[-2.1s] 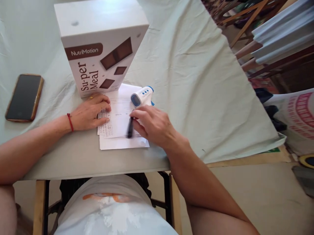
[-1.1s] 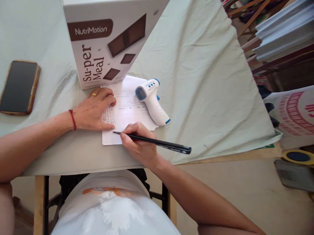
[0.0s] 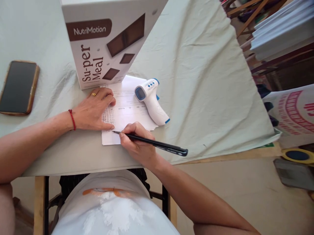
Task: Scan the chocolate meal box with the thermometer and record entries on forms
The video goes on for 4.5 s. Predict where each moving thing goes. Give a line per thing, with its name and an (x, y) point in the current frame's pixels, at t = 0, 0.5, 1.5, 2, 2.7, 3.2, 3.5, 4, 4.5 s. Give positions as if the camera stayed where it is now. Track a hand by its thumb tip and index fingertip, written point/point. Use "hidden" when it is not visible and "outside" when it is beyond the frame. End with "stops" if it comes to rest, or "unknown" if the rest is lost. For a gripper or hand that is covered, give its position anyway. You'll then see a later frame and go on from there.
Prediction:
white chocolate Super Meal box: (109, 38) (109, 38) (109, 38) (109, 38) (109, 38) (109, 38) (109, 38) (94, 30) (104, 43)
black pen: (151, 142) (155, 140) (157, 139) (154, 140) (151, 107) (128, 110) stops
white and blue infrared thermometer: (151, 100) (151, 100) (151, 100) (151, 100) (151, 100) (139, 90) (143, 93) (155, 77) (128, 100)
left hand: (110, 125)/(112, 108) (110, 125)/(112, 108) (110, 127)/(113, 107) (110, 127)/(112, 107) (109, 127)/(109, 107) (108, 119)/(112, 104) (94, 80)/(67, 30) (93, 67)/(72, 51) (102, 71)/(89, 65)
right hand: (121, 134)/(125, 138) (124, 133)/(128, 137) (125, 133)/(129, 137) (124, 133)/(128, 137) (145, 91)/(132, 88) (138, 91)/(136, 79) (137, 99)/(148, 85) (145, 90)/(151, 92) (123, 103)/(126, 109)

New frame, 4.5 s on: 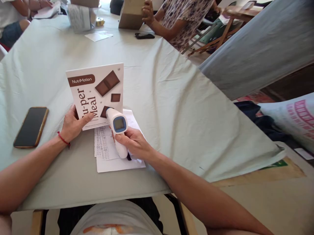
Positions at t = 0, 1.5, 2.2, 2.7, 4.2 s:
white chocolate Super Meal box: (96, 95) (95, 93) (80, 82) (76, 82) (77, 83)
black pen: (128, 156) (128, 156) (128, 156) (128, 156) (131, 132)
white and blue infrared thermometer: (118, 131) (121, 130) (129, 123) (136, 119) (142, 115)
left hand: (96, 113)/(88, 107) (94, 115)/(84, 104) (82, 106)/(66, 93) (78, 106)/(45, 84) (108, 147)/(110, 129)
right hand: (112, 135)/(118, 138) (113, 135)/(117, 135) (120, 130)/(123, 130) (128, 122)/(129, 126) (128, 123)/(119, 119)

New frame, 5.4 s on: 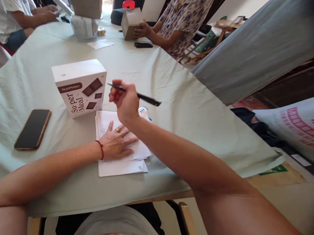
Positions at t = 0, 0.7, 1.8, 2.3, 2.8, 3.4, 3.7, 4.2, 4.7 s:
black pen: (134, 94) (127, 109) (121, 110) stops
left hand: (132, 151)/(138, 138) (115, 134)/(107, 122) (118, 135)/(108, 121) stops
right hand: (121, 79)/(115, 83) (113, 109)/(114, 108) (110, 111)/(110, 112) stops

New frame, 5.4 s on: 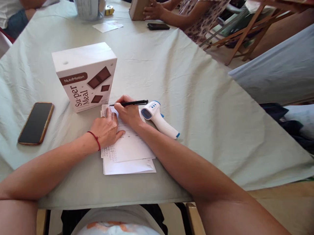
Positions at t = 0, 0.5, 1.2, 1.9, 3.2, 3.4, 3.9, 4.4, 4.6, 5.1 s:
white chocolate Super Meal box: (86, 77) (86, 77) (86, 77) (86, 77) (87, 75) (87, 75) (101, 80) stops
black pen: (129, 103) (131, 103) (130, 104) (133, 107) (121, 128) stops
white and blue infrared thermometer: (158, 118) (158, 118) (158, 118) (158, 118) (150, 112) (157, 117) (158, 98) (125, 116) stops
right hand: (116, 105)/(118, 107) (118, 105)/(119, 106) (117, 105)/(119, 107) (123, 100)/(121, 96) (141, 117)/(148, 105) (148, 121)/(158, 122) (143, 107)/(142, 104) (117, 118)/(119, 125) stops

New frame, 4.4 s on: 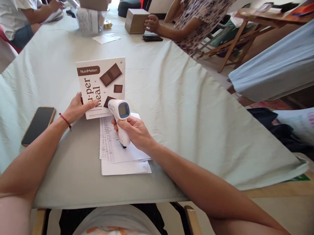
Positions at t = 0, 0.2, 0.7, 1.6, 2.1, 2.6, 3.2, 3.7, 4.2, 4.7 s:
white chocolate Super Meal box: (102, 88) (102, 88) (102, 88) (101, 86) (98, 82) (89, 81) stops
black pen: (124, 146) (124, 146) (124, 146) (124, 146) (124, 146) (124, 146) (125, 129) (130, 93) (127, 109) (125, 110)
white and blue infrared thermometer: (121, 119) (120, 119) (121, 120) (137, 120) (135, 114) (145, 117) (147, 121) stops
left hand: (101, 102)/(95, 97) (100, 103)/(95, 97) (101, 104)/(96, 97) (100, 105)/(98, 96) (98, 100)/(90, 89) (88, 94)/(71, 71) (109, 127)/(105, 115) (110, 128)/(105, 118) stops
right hand: (114, 120)/(117, 128) (113, 120)/(116, 128) (113, 120)/(118, 127) (125, 123)/(126, 124) (122, 122)/(131, 121) (140, 120)/(150, 123) (122, 123)/(115, 115) (115, 94)/(113, 101) (113, 111)/(112, 111) (112, 111)/(110, 111)

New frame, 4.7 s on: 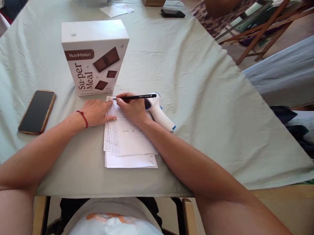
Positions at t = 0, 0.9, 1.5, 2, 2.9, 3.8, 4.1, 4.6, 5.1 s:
white chocolate Super Meal box: (95, 59) (95, 59) (95, 59) (95, 59) (95, 59) (92, 55) (97, 46) (110, 66) (109, 66)
black pen: (135, 97) (135, 97) (137, 96) (137, 97) (136, 105) (130, 128) stops
left hand: (115, 117)/(108, 107) (114, 118)/(108, 107) (114, 117)/(108, 106) (114, 117)/(109, 106) (114, 117)/(108, 106) (96, 83)/(77, 65) (99, 77)/(84, 70) (105, 83)/(95, 78) (105, 83)/(99, 78)
right hand: (118, 99)/(115, 99) (119, 99)/(116, 99) (120, 99)/(116, 99) (120, 99)/(116, 100) (123, 98)/(117, 98) (130, 114)/(120, 116) (130, 114)/(120, 115) (131, 114)/(119, 114) (148, 113)/(157, 112)

